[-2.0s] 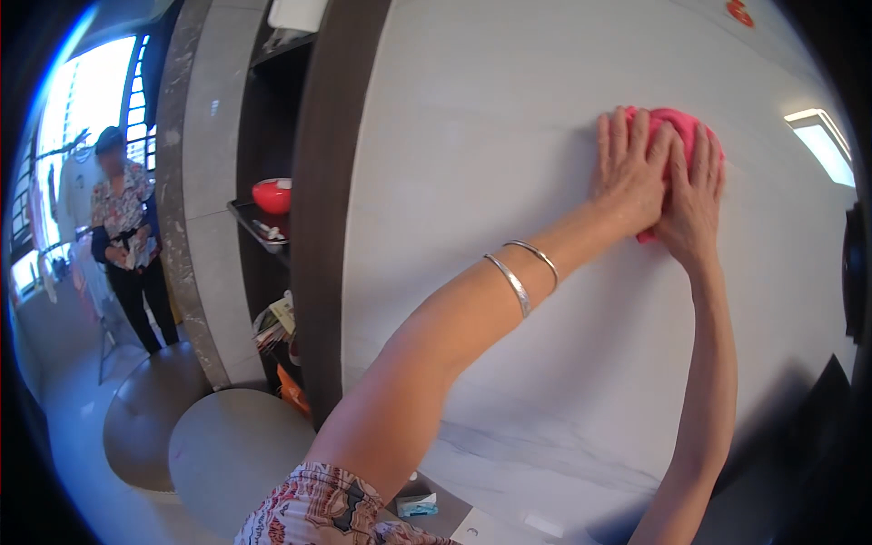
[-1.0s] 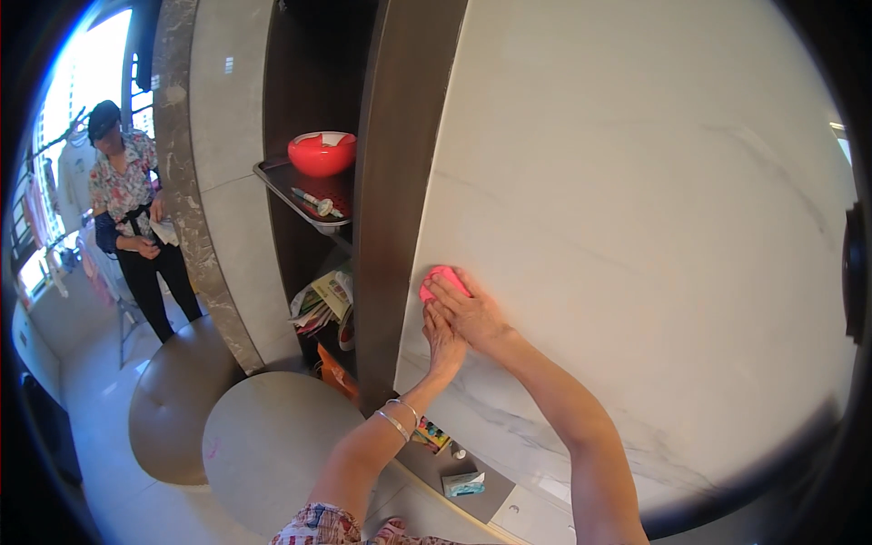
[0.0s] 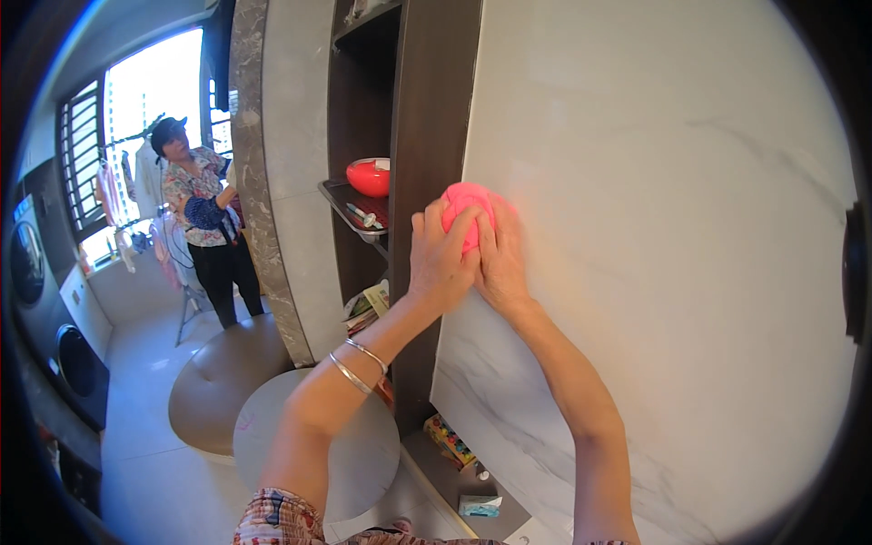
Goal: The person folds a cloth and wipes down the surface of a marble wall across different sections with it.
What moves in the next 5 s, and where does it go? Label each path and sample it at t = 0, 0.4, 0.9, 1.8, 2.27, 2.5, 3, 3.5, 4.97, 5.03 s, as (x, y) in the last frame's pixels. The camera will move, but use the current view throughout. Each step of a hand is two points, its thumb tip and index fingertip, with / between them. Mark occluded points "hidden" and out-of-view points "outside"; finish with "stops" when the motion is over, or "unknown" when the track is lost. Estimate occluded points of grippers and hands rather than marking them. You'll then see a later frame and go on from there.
pink cloth: (470, 215) (425, 138) (448, 7) (442, 274) (430, 363) (430, 347) (441, 319) (458, 323) (531, 68) (552, 69)
left hand: (468, 247)/(469, 206) (428, 167)/(439, 131) outside (429, 307)/(436, 279) (421, 387)/(432, 366) (427, 367)/(438, 350) (429, 350)/(439, 336) (462, 358)/(475, 348) (538, 105)/(509, 72) (566, 106)/(533, 69)
right hand: (468, 251)/(474, 211) (421, 170)/(441, 134) outside (430, 299)/(444, 278) (411, 381)/(427, 363) (409, 373)/(426, 348) (411, 347)/(432, 328) (450, 374)/(452, 352) (555, 94)/(522, 57) (581, 92)/(547, 53)

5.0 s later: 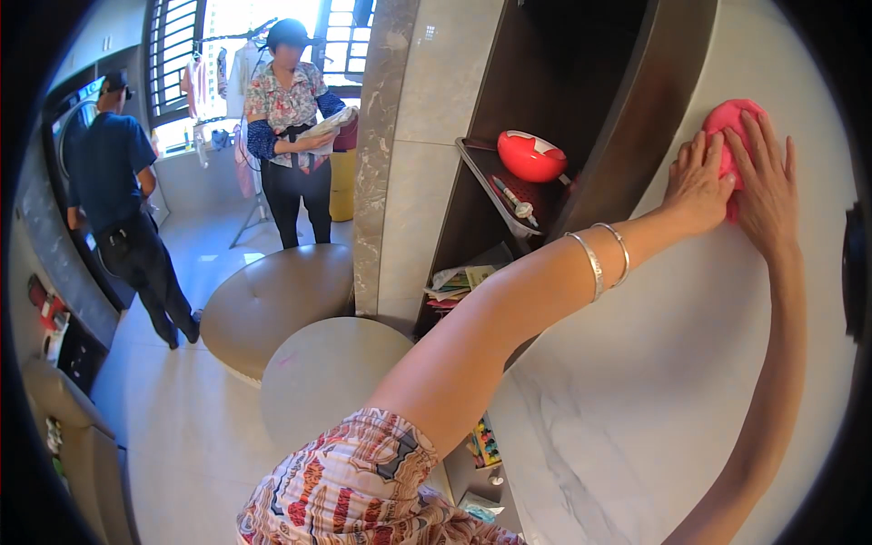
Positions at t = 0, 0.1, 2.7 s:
pink cloth: (734, 142) (753, 155) hidden
left hand: (728, 182)/(710, 130) (750, 199)/(733, 142) unknown
right hand: (744, 179)/(732, 128) (766, 192)/(757, 140) unknown

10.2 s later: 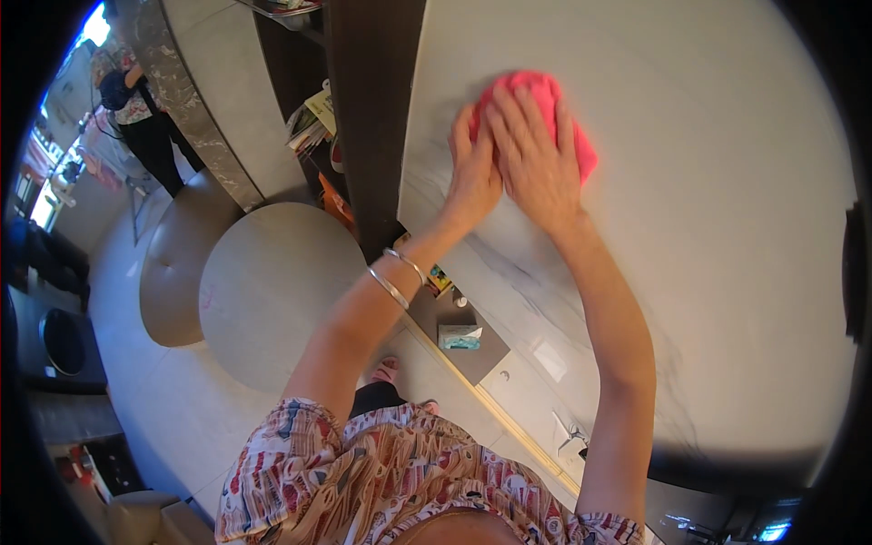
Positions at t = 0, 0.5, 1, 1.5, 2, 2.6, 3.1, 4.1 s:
pink cloth: (534, 120) (443, 189) (510, 201) (760, 311) (709, 411) (694, 301) (726, 266) (731, 439)
left hand: (496, 151)/(488, 107) (441, 220)/(422, 188) (512, 240)/(482, 196) (721, 344)/(758, 322) (682, 420)/(704, 426) (647, 312)/(675, 298) (677, 284)/(708, 254) (707, 432)/(727, 444)
right hand: (505, 149)/(497, 106) (427, 211)/(419, 185) (499, 236)/(485, 201) (725, 337)/(762, 338) (687, 416)/(709, 418) (654, 310)/(687, 303) (681, 308)/(717, 280) (698, 424)/(723, 440)

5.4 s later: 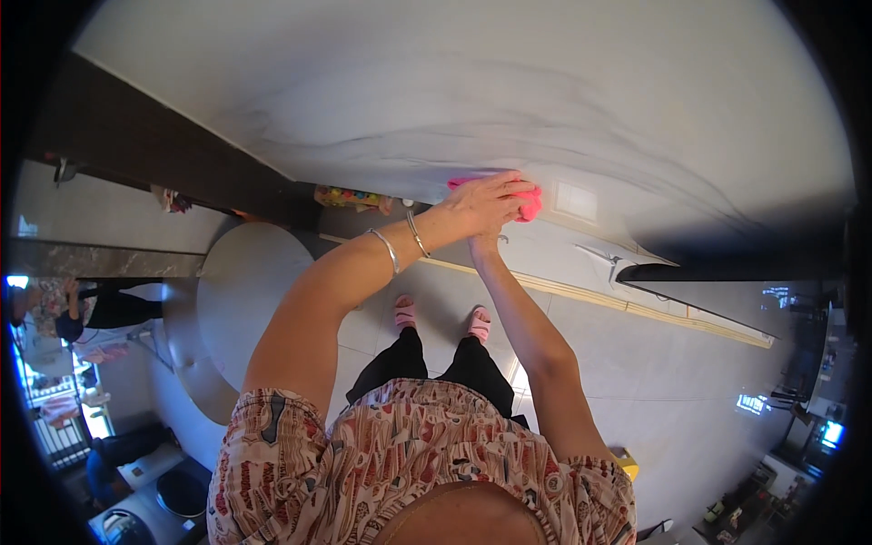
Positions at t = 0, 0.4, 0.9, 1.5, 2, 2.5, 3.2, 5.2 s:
pink cloth: (507, 198) (482, 190) (417, 173) (347, 140) (347, 160) (317, 105) hidden (713, 254)
left hand: (503, 212)/(512, 205) (445, 209)/(458, 197) (386, 184)/(412, 179) (303, 143)/(346, 132) (334, 157)/(345, 150) (301, 100)/(348, 92) unknown
right hand: (460, 200)/(487, 179) (445, 181)/(462, 174) (410, 171)/(412, 179) (333, 156)/(343, 160) (325, 172)/(343, 179) (311, 128)/(333, 133) unknown

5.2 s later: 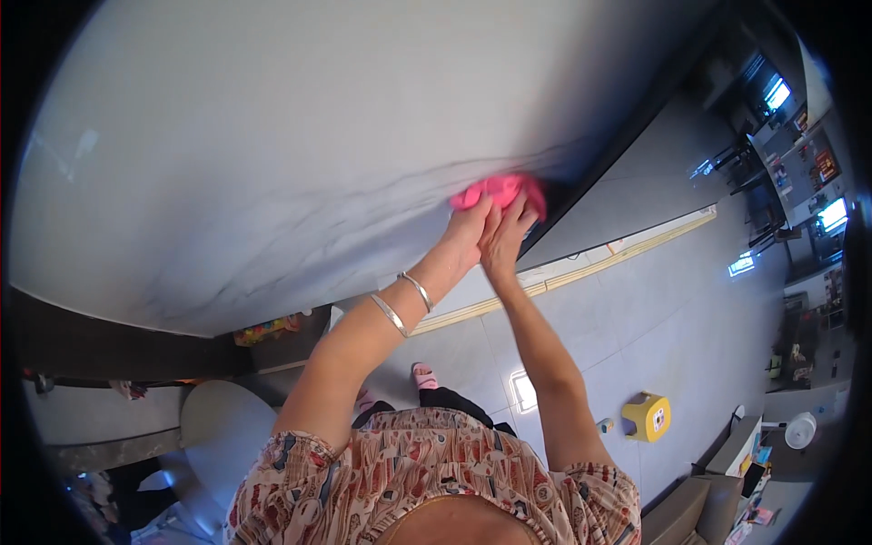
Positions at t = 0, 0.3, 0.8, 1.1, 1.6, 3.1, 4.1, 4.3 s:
pink cloth: (499, 195) (467, 216) (387, 179) (254, 227) hidden hidden (156, 335) (174, 343)
left hand: (486, 190)/(496, 195) (446, 205)/(460, 212) (329, 205)/(359, 214) (202, 268)/(242, 253) unknown
right hand: (490, 203)/(527, 185) (458, 222)/(476, 210) (363, 203)/(380, 160) (246, 293)/(189, 271) unknown

